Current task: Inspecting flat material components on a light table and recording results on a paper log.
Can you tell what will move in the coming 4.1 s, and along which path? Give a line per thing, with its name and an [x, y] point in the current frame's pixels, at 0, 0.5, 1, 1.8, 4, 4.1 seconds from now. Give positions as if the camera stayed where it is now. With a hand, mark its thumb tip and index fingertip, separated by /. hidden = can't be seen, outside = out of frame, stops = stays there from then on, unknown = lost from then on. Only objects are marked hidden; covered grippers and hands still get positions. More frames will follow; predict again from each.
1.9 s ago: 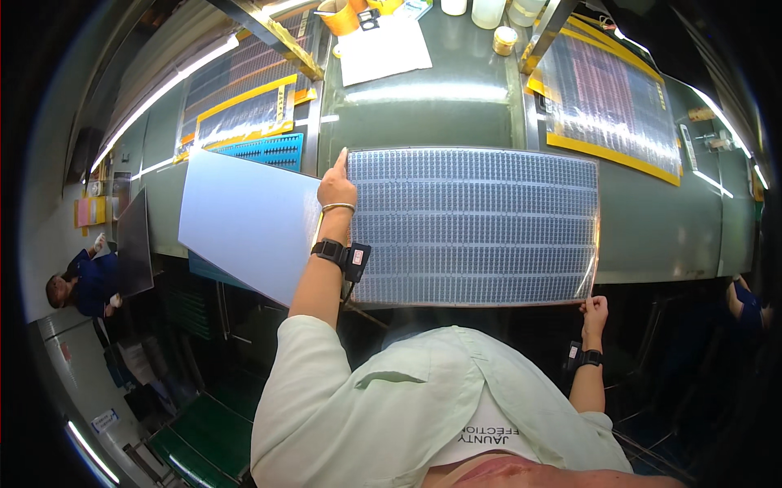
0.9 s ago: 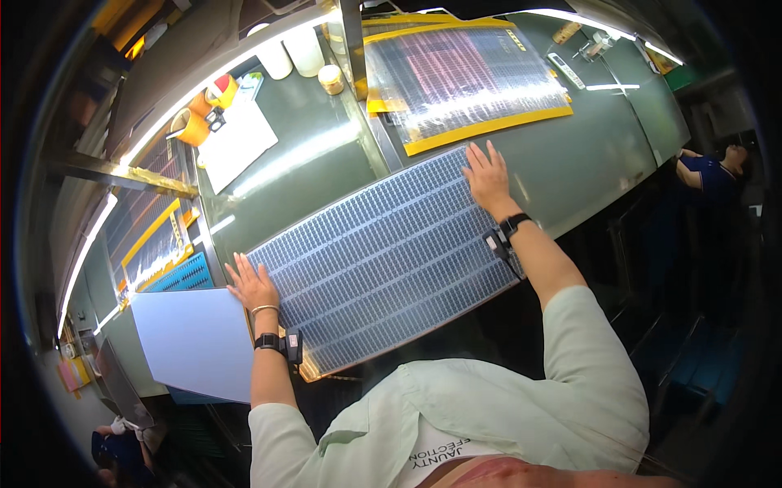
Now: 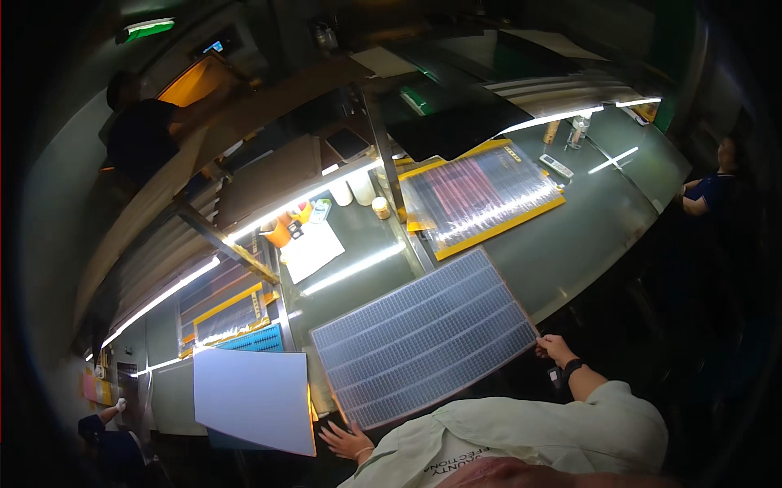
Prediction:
grid-patterned film sheet: [424, 338] [423, 337] [430, 334] [198, 191] hidden hidden
plain pale blue panel: [253, 398] [253, 398] [253, 398] [253, 398] outside outside
left hand: [353, 423]/[329, 424] [349, 424]/[354, 428] [344, 419]/[351, 419] [220, 402]/[224, 397] [550, 424]/[551, 422] [552, 419]/[553, 417]
right hand: [538, 338]/[538, 346] [531, 334]/[530, 337] [532, 314]/[524, 311] [293, 213]/[289, 201] outside outside

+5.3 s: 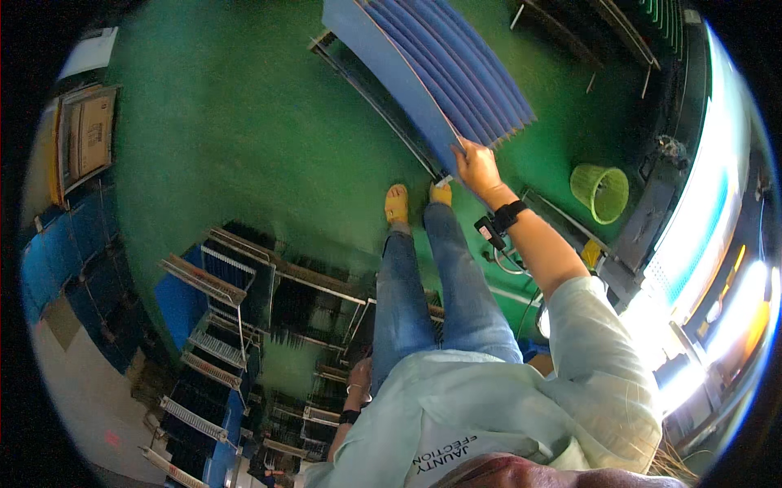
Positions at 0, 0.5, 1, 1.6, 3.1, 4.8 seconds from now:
plain pale blue panel: [393, 79] [369, 76] [368, 74] [365, 70] hidden hidden
right hand: [458, 148]/[453, 136] [430, 125]/[428, 121] [426, 128]/[425, 126] [423, 130]/[423, 126] [520, 368]/[519, 361] [557, 464]/[558, 458]

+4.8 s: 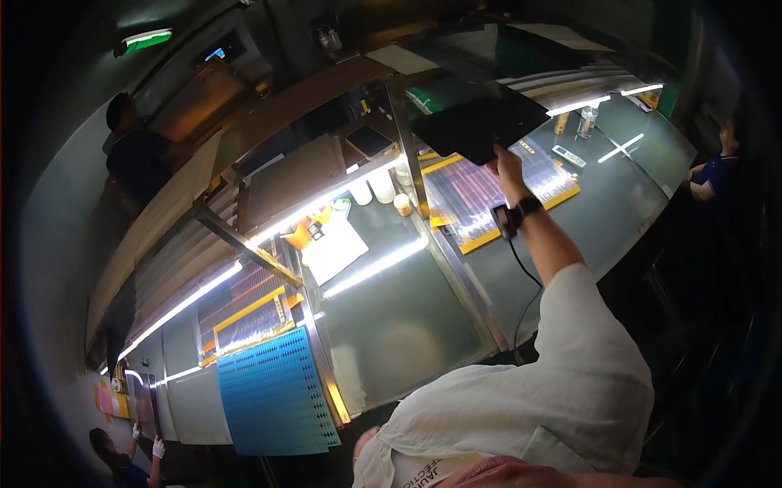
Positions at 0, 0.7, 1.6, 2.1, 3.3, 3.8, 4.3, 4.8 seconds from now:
grid-patterned film sheet: [483, 122] [531, 130] [488, 106] [486, 41] hidden hidden hidden hidden
clear film with yellow taped edges: [489, 195] [489, 195] [489, 195] [489, 195] [489, 195] [489, 195] [491, 186] [499, 183]
left hand: [372, 425]/[372, 420] [373, 365]/[372, 361] [372, 311]/[370, 309] [373, 302]/[371, 301] [397, 426]/[395, 427] [409, 437]/[407, 441] [391, 439]/[391, 440] [360, 422]/[365, 425]
right hand: [494, 144]/[490, 155] [542, 161]/[540, 151] [508, 132]/[514, 134] [522, 65]/[515, 55] [507, 213]/[506, 213] [463, 267]/[471, 272] [466, 240]/[478, 215] [490, 213]/[491, 215]

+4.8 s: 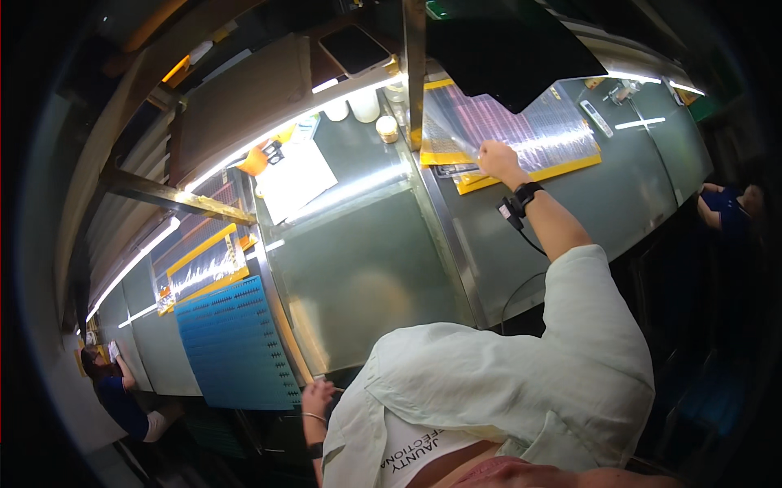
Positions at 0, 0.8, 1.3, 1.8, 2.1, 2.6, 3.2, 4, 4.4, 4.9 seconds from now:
clear film with yellow taped edges: [507, 128] [499, 135] [494, 146] [494, 118] stops
pink form in plastic sleeve: hidden hidden [471, 205] [368, 249] [325, 295] [343, 298] [334, 308] [318, 314] stops
white paper log pad: [244, 104] [244, 104] [244, 104] [244, 104] [244, 104] [233, 149] [373, 271] [365, 290] stops
left hand: [320, 379]/[325, 380] [453, 155]/[459, 154] [436, 165]/[432, 165] [327, 268]/[332, 262] [312, 318]/[307, 319] [327, 320]/[326, 322] [313, 314]/[310, 317] [327, 319]/[288, 312] stops
right hand: [485, 158]/[485, 158] [470, 185]/[471, 179] [500, 197]/[497, 189] [429, 260]/[420, 255] [284, 168]/[256, 124] [301, 163]/[292, 158] [403, 314]/[385, 301] [233, 164]/[233, 152] [239, 142]/[241, 134] [235, 152]/[232, 148]

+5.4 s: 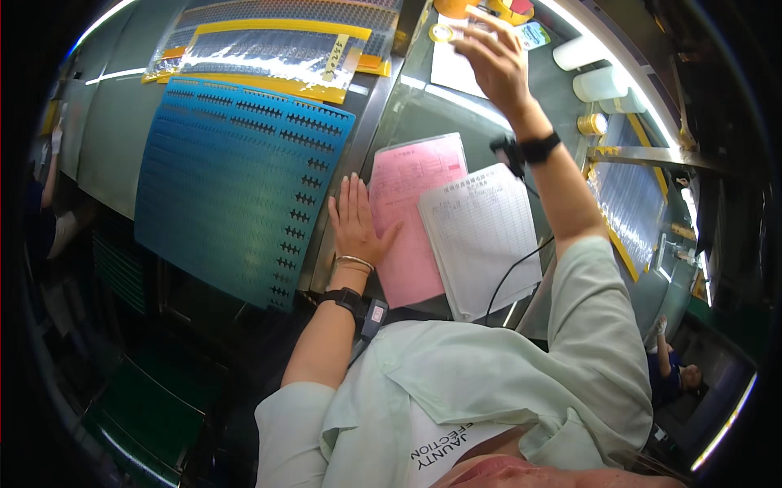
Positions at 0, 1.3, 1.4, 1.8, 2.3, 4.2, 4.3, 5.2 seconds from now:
black pen: [479, 29] [533, 222] [531, 231] [520, 226] stops
left hand: [399, 222]/[362, 182] [394, 220]/[345, 180] [391, 220]/[353, 182] [392, 219]/[362, 186] stops
right hand: [467, 45]/[459, 39] [535, 218]/[528, 203] [532, 225]/[529, 213] [508, 212]/[505, 206] stops

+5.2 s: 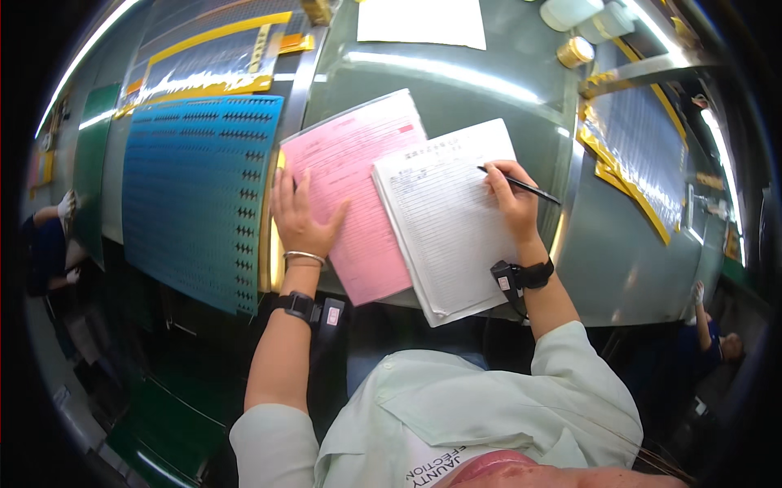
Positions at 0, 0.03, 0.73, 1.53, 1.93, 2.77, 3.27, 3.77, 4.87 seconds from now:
black pen: [519, 184] [521, 183] [514, 196] [515, 195] [516, 193] [520, 193] [517, 195] [523, 194] [541, 188]
right hand: [495, 173]/[491, 170] [492, 173]/[490, 170] [482, 188]/[484, 182] [485, 185]/[486, 181] [487, 184]/[487, 181] [490, 184]/[490, 180] [487, 184]/[489, 180] [491, 184]/[492, 180] [512, 176]/[512, 173]

